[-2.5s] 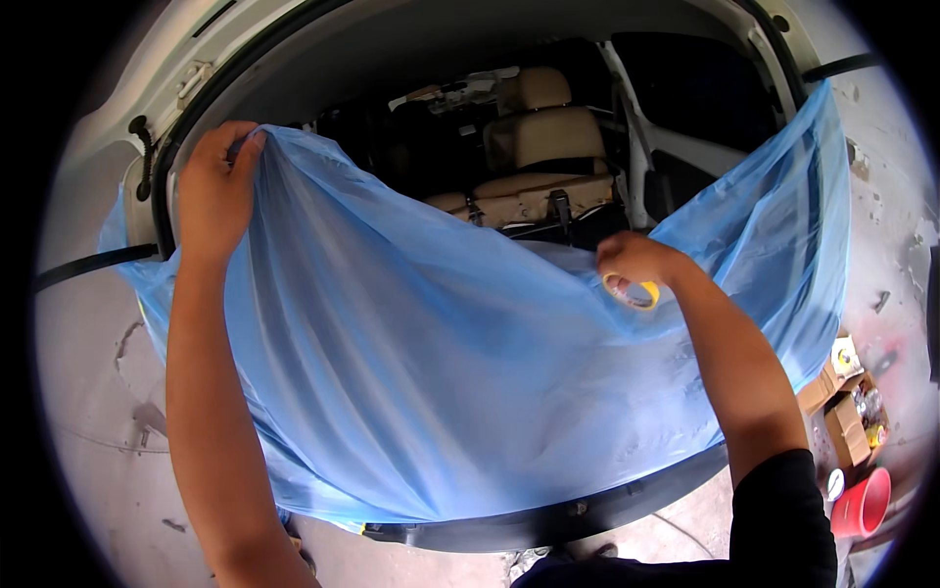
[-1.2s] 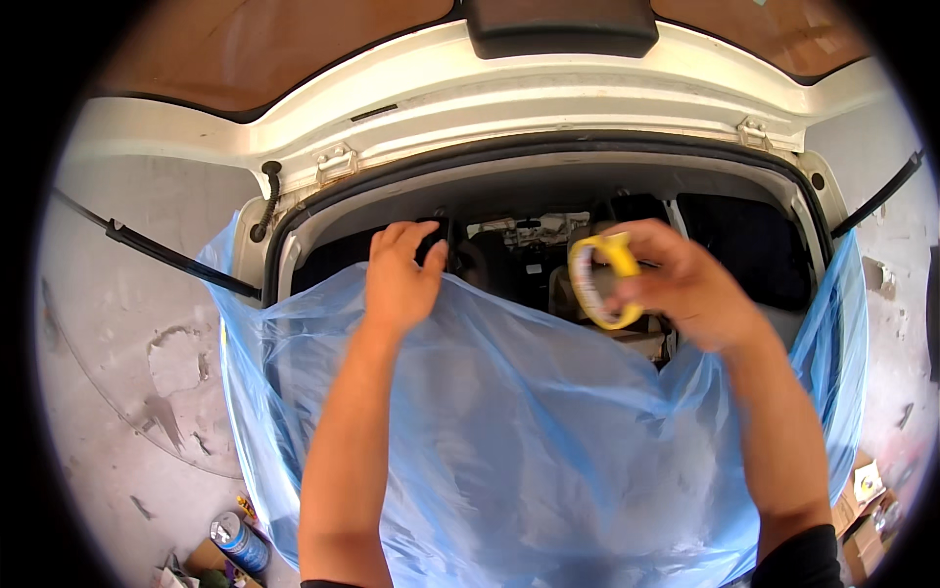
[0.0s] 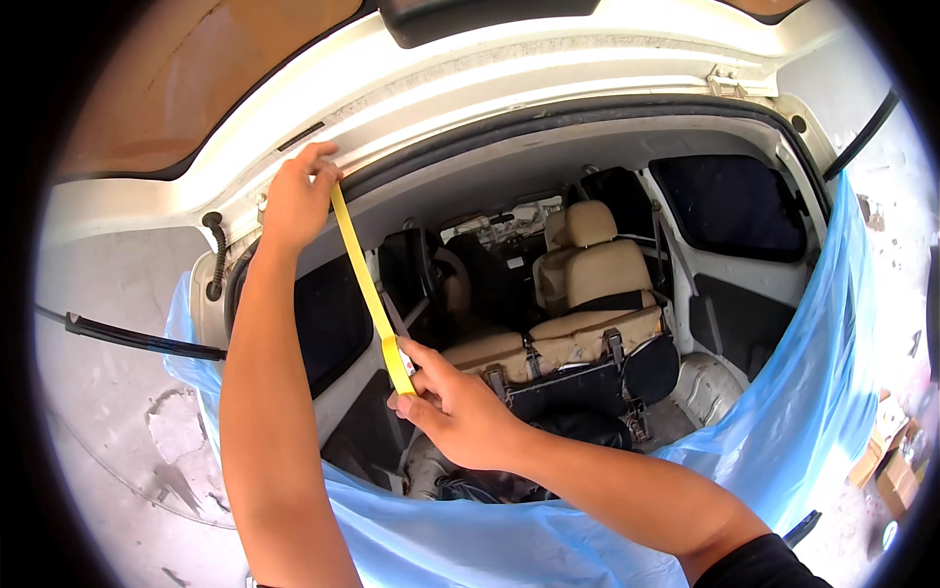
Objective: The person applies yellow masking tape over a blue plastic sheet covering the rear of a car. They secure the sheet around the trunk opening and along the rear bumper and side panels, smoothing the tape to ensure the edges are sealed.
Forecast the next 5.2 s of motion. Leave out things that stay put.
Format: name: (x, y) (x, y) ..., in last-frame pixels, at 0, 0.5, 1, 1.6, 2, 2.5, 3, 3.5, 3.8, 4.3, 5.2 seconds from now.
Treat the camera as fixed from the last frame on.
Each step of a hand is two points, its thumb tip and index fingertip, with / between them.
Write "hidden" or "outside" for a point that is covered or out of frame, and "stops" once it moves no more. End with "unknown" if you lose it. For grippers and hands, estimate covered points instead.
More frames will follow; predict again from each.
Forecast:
blue plastic sheet: (543, 544) (543, 544) (510, 570) (476, 522) (497, 505) (509, 455) (513, 456) (512, 465) (525, 473) (484, 513) (668, 464)
yellow masking tape roll: (399, 366) (408, 363) (401, 363) (401, 367) (404, 378) (400, 442) (431, 476) (426, 476) (421, 444) (376, 461) (657, 551)
yellow tape strip: (360, 265) (365, 278) (361, 290) (369, 288) (377, 283) (366, 322) (365, 330) (366, 326) (367, 333) (348, 320) (476, 288)
left hand: (328, 168)/(329, 151) (314, 243)/(300, 227) (391, 496)/(354, 488) (380, 363)/(382, 358) (375, 271)/(375, 279) (356, 268)/(360, 277) (345, 265)/(358, 274) (359, 274)/(361, 285) (367, 273)/(362, 285) (359, 279)/(356, 283) (651, 435)/(661, 356)
right hand: (402, 404)/(404, 339) (412, 394)/(420, 344) (404, 394)/(411, 344) (408, 395)/(409, 343) (415, 413)/(416, 354) (405, 470)/(407, 410) (407, 443)/(411, 447) (413, 440)/(420, 448) (414, 468)/(415, 463) (368, 402)/(363, 403) (637, 530)/(627, 534)

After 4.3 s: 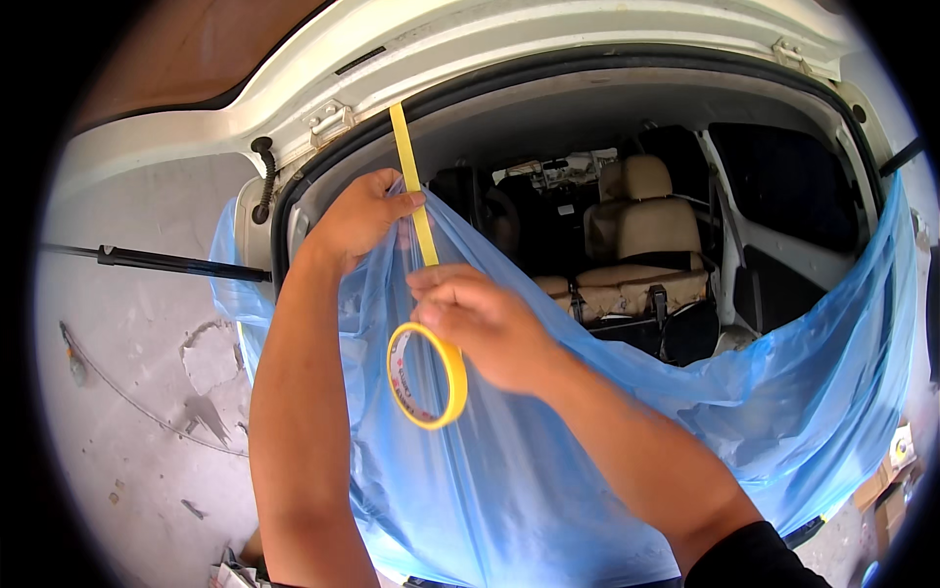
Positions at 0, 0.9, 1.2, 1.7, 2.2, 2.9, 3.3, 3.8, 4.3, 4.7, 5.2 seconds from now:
blue plastic sheet: (529, 441) (708, 425) (740, 434) (816, 396) (899, 388) (899, 388) (899, 388) (899, 388) (899, 388) (874, 401) (875, 375)
yellow masking tape roll: (426, 376) (681, 515) (759, 518) (801, 484) (813, 412) (812, 308) (816, 307) (809, 308) (811, 304) (814, 307) (802, 319)
yellow tape strip: (419, 220) (542, 202) stops
left hand: (424, 197)/(420, 201) (696, 391)/(716, 312) (718, 371)/(706, 330) (734, 233)/(727, 232) (818, 311)/(811, 291) (737, 42)/(722, 38) (700, 33)/(681, 17) (733, 53)/(730, 35) (712, 389)/(727, 330) (701, 285)/(703, 284) (746, 151)/(743, 162)
right hand: (426, 314)/(420, 316) (667, 488)/(657, 491) (755, 489)/(743, 492) (801, 456)/(789, 457) (821, 411)/(813, 386) (825, 317)/(811, 278) (815, 340)/(817, 286) (809, 339)/(809, 287) (818, 329)/(811, 289) (820, 333)/(814, 293) (808, 343)/(798, 301)

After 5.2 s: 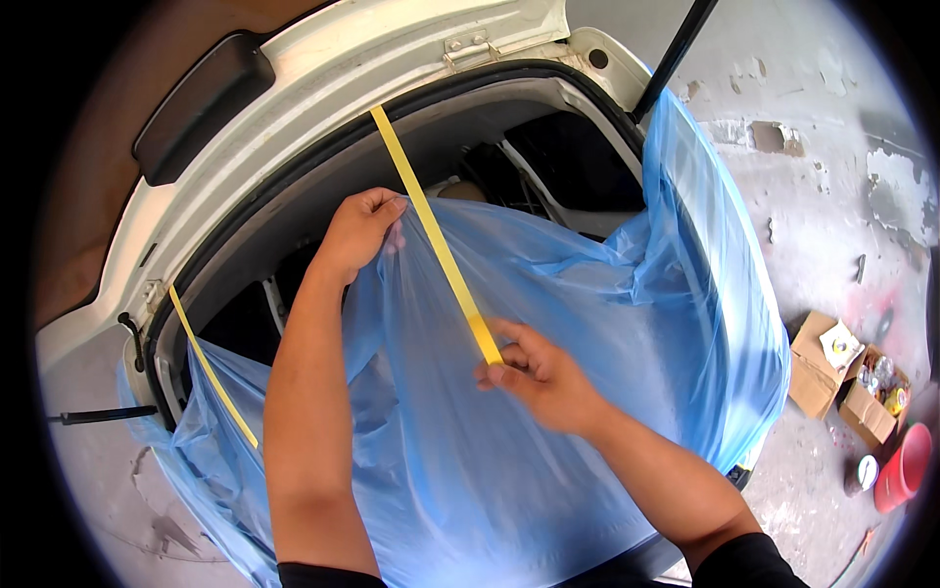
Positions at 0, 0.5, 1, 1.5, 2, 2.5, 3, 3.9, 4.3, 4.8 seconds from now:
blue plastic sheet: (499, 412) (520, 443) (528, 428) (529, 361) (535, 349) (511, 382) (489, 371) (534, 333) (544, 411) (533, 440)
yellow masking tape roll: (488, 344) (494, 381) (505, 405) (500, 393) (504, 391) (555, 386) (531, 391) (561, 394) (573, 397) (563, 406)
yellow tape strip: (429, 223) (427, 231) (433, 234) (441, 278) (437, 263) (443, 248) (439, 238) (443, 237) (481, 302) (497, 357)
left hand: (402, 203)/(408, 213) (397, 181)/(410, 192) (412, 179)/(414, 190) (419, 198)/(422, 200) (414, 177)/(419, 178) (413, 161)/(414, 162) (399, 135)/(396, 140) (388, 99)/(374, 101) (373, 101)/(359, 101) (490, 282)/(479, 267)
right hand: (494, 368)/(486, 325) (496, 377)/(487, 341) (491, 368)/(499, 381) (492, 416)/(493, 409) (493, 420)/(501, 414) (532, 356)/(527, 348) (514, 357)/(514, 361) (541, 368)/(539, 367) (555, 367)/(553, 364) (549, 378)/(549, 378)

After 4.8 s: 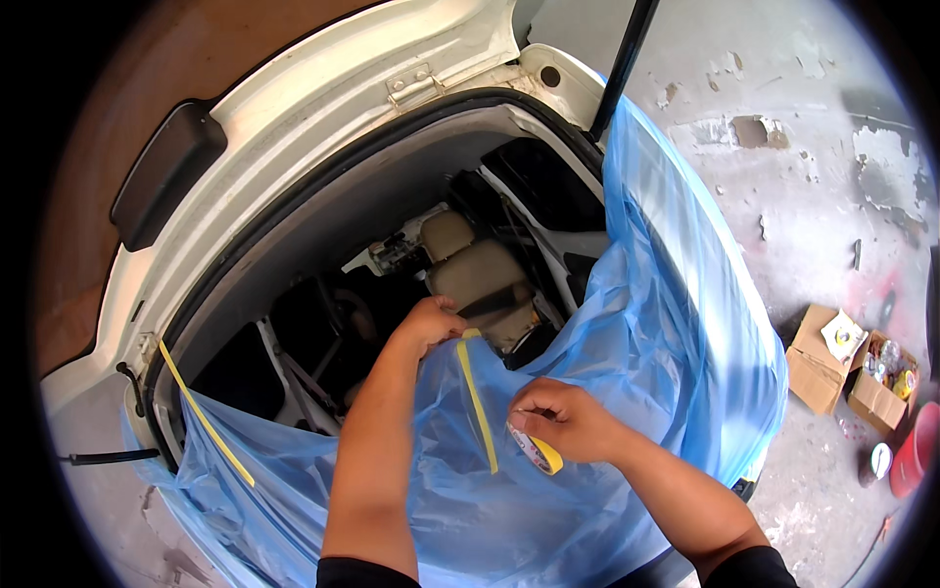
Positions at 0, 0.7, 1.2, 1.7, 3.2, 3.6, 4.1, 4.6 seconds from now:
blue plastic sheet: (514, 478) (538, 485) (502, 420) (470, 419) (508, 403) (510, 400) (499, 398) (501, 402)
yellow masking tape roll: (535, 448) (568, 462) (558, 463) (521, 453) (560, 454) stops
yellow tape strip: (474, 397) (509, 415) (436, 321) (386, 312) (390, 284) stops
left hand: (466, 321)/(457, 305) (518, 354)/(520, 349) (394, 252)/(401, 248) (328, 210)/(329, 199) (313, 160)/(304, 158) (313, 165)/(313, 169) (324, 171)/(318, 170) (328, 175)/(317, 168)
right hand: (518, 422)/(519, 421) (546, 438)/(546, 436) (541, 439)/(541, 439) (501, 428)/(503, 427) (541, 430)/(540, 429) (544, 431)/(543, 431) stops

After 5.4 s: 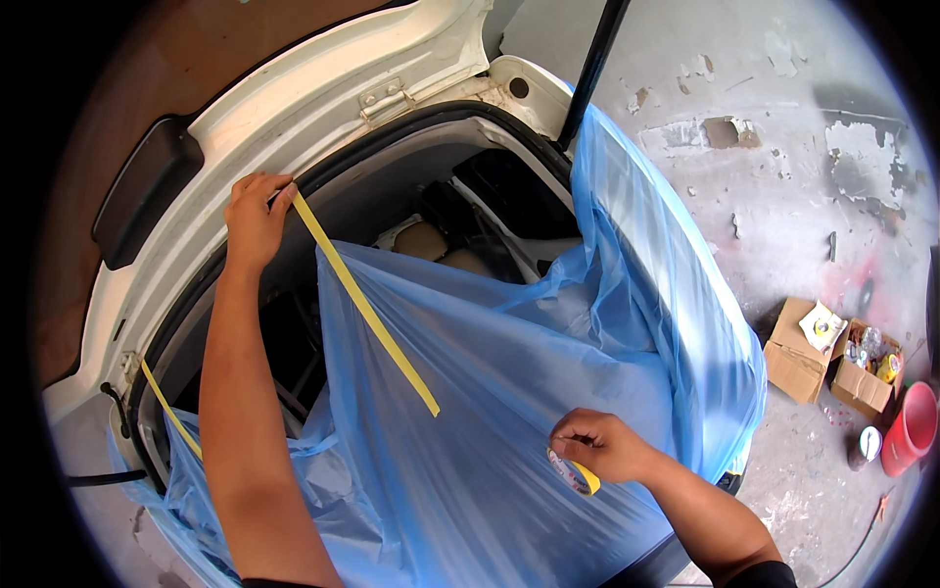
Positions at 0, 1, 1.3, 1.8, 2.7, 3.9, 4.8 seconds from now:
blue plastic sheet: (492, 426) (547, 417) (552, 390) (545, 343) (545, 343) (545, 343) (535, 355)
yellow masking tape roll: (574, 470) (651, 461) (702, 400) (617, 276) (569, 293) (556, 287) (554, 277)
yellow tape strip: (363, 306) (327, 262) stops
left hand: (291, 191)/(285, 182) (522, 269)/(516, 260) (455, 213)/(455, 214) (535, 203)/(513, 189) (377, 117)/(367, 113) (399, 136)/(390, 118) (438, 195)/(444, 195)
right hand: (557, 447)/(556, 448) (638, 437)/(634, 437) (687, 377)/(683, 379) (618, 289)/(599, 248) (564, 281)/(545, 270) (549, 273)/(536, 264) (552, 273)/(538, 264)

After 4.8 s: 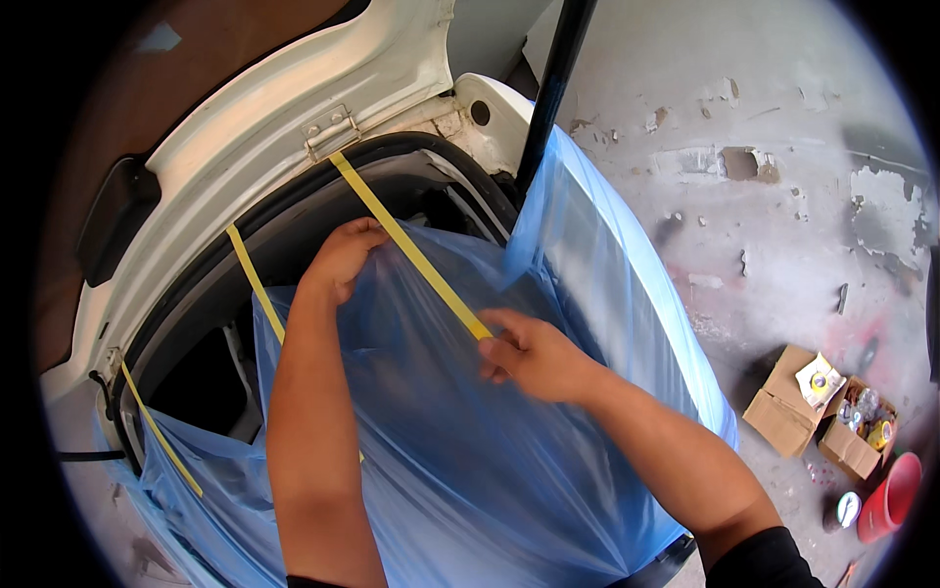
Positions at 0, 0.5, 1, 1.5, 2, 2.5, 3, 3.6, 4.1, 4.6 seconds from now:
blue plastic sheet: (463, 419) (448, 436) (444, 442) (446, 472) (443, 445) (518, 464) (488, 465) (553, 462) (561, 464) (552, 457)
yellow masking tape roll: (489, 344) (482, 374) (488, 385) (439, 379) (459, 350) (681, 501) outside outside outside outside
yellow tape strip: (408, 247) (400, 252) (399, 251) (388, 237) (388, 235) (432, 287) stops
left hand: (387, 232)/(396, 231) (364, 228)/(375, 230) (386, 229)/(390, 233) (384, 225)/(385, 231) (396, 234)/(397, 226) (423, 336)/(383, 288) (545, 583)/(564, 568) (645, 555)/(646, 546) (616, 547)/(624, 536) (613, 550)/(631, 537)
right hand: (482, 342)/(477, 324) (466, 355)/(468, 337) (463, 348)/(468, 344) (434, 414)/(435, 410) (432, 294)/(429, 308) (675, 475)/(673, 479) outside outside outside outside

